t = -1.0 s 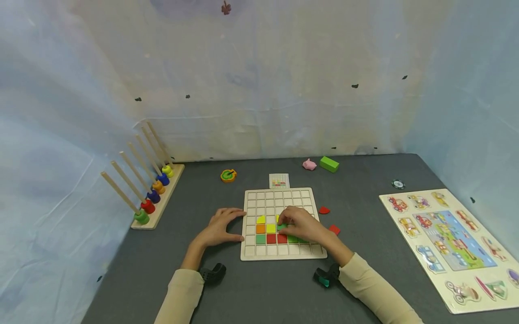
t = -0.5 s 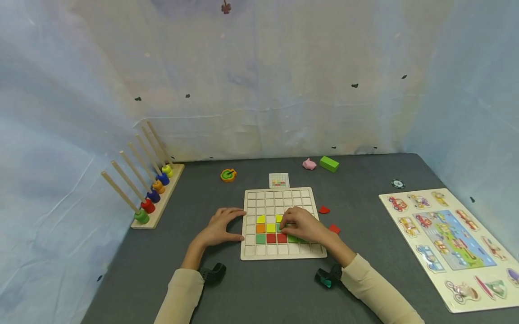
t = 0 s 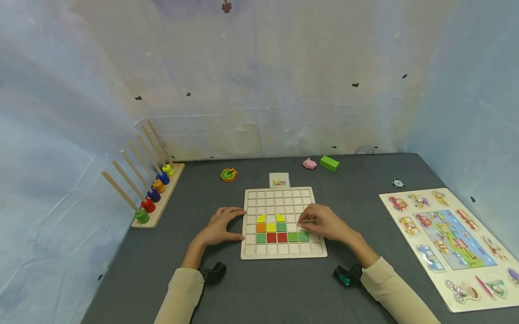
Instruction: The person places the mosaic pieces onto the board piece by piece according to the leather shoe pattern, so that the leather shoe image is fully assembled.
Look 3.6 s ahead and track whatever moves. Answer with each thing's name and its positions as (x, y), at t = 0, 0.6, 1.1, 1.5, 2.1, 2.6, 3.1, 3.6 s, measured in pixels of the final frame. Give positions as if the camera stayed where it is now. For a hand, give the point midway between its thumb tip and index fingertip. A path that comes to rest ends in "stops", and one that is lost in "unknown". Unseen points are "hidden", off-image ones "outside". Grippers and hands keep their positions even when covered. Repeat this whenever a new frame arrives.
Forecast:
red square mosaic piece: (334, 229) (334, 229) (322, 221) (299, 224) (292, 227) stops
right hand: (298, 226) (327, 229) (316, 224) (294, 226) (289, 231) (306, 214) (321, 210) (313, 212)

